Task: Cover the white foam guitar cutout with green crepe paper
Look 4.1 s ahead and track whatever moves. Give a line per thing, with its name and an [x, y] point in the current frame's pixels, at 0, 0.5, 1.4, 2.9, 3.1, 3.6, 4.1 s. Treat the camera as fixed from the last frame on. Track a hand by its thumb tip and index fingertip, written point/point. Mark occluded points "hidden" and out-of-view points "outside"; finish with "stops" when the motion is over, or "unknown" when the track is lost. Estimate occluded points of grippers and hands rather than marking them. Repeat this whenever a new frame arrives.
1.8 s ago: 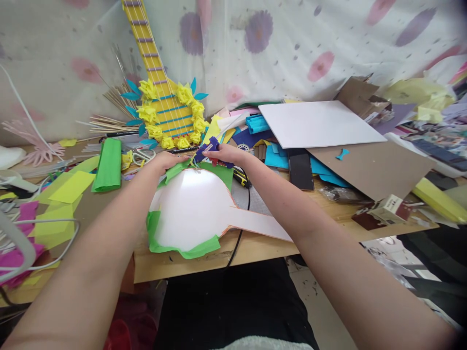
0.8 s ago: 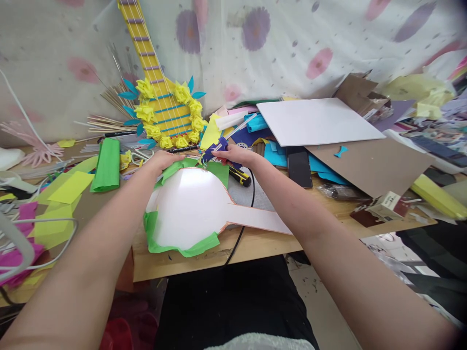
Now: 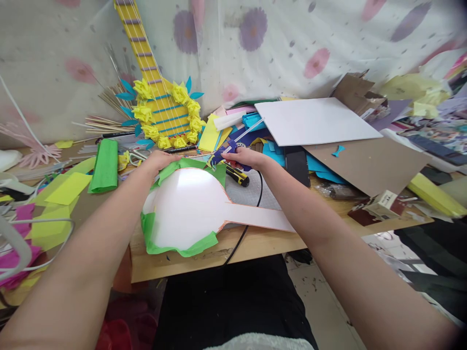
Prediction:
blue hot glue gun: [225, 152] [232, 156] [241, 163] [252, 155] stops
left hand: [186, 161]/[176, 162] [186, 161]/[176, 161] [185, 160]/[174, 161] [177, 157]/[172, 162] [171, 153]/[170, 149] [204, 190]/[208, 183] [203, 190]/[207, 183]
right hand: [219, 156]/[231, 162] [225, 158]/[236, 165] [234, 164]/[247, 172] [250, 167]/[263, 156] [240, 176]/[247, 174] [207, 160]/[208, 156] [197, 159]/[199, 158]

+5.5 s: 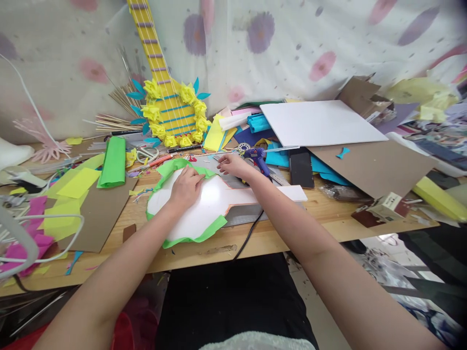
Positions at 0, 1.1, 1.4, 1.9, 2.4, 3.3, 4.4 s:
left hand: [202, 179]/[207, 178] [198, 178]/[202, 178] [199, 178]/[203, 178] [184, 169]/[188, 152] [191, 173]/[185, 162] [191, 172]/[184, 162] [191, 170]/[191, 164]
right hand: [221, 167]/[218, 164] [223, 179]/[211, 161] [224, 179]/[212, 164] [199, 154]/[201, 159] [193, 160]/[193, 165] [196, 157]/[192, 160] [205, 159]/[198, 157]

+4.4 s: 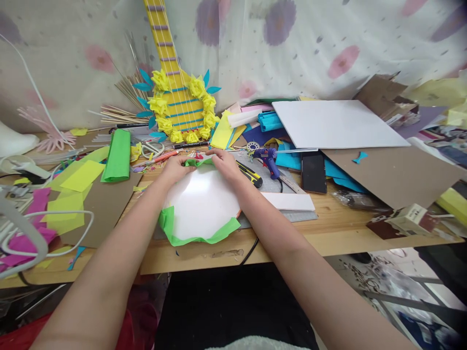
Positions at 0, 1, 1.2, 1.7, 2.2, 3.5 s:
left hand: [197, 169]/[197, 162] [187, 171]/[191, 163] [173, 165]/[179, 155] [181, 170]/[185, 167] [181, 168]/[189, 164] [179, 163]/[186, 161]
right hand: [212, 157]/[204, 155] [204, 176]/[195, 162] [205, 176]/[198, 165] [201, 174]/[191, 162] [202, 175]/[192, 161] [205, 171]/[204, 157]

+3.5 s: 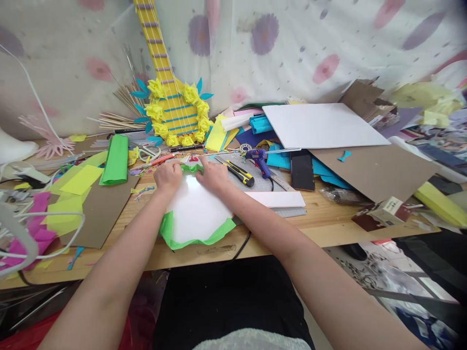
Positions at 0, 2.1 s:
white foam guitar cutout with green crepe paper: [198, 207] [194, 176]
left hand: [175, 165]/[181, 163] [165, 166]/[164, 163]
right hand: [199, 171]/[198, 158] [223, 181]/[225, 187]

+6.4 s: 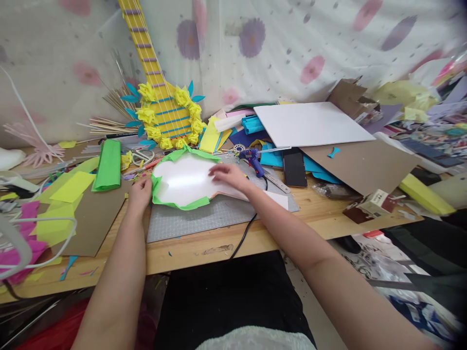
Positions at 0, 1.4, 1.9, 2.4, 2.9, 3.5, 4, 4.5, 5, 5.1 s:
white-handled scissors: [142, 157] [142, 157] [142, 157] [142, 157] [139, 156] [131, 128] [191, 129] [216, 151] [226, 161] [228, 163]
right hand: [214, 175]/[208, 174] [207, 159]/[201, 152] [205, 161]/[197, 150] [208, 163]/[199, 149] [208, 163]/[209, 150] [206, 167]/[206, 151] [204, 138]/[202, 134] [220, 154]/[217, 153] unknown

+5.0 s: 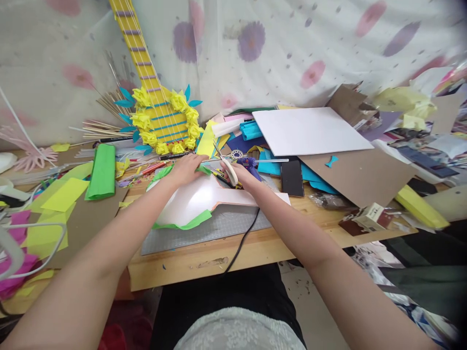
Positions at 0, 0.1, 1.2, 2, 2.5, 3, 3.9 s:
white-handled scissors: [222, 171] [225, 173] [218, 180] [219, 181] [216, 178] stops
left hand: [204, 172]/[207, 159] [203, 165]/[204, 166] [192, 161]/[195, 162] [201, 170]/[205, 170] [199, 168]/[202, 168] [200, 167]/[202, 167] [198, 164]/[200, 164]

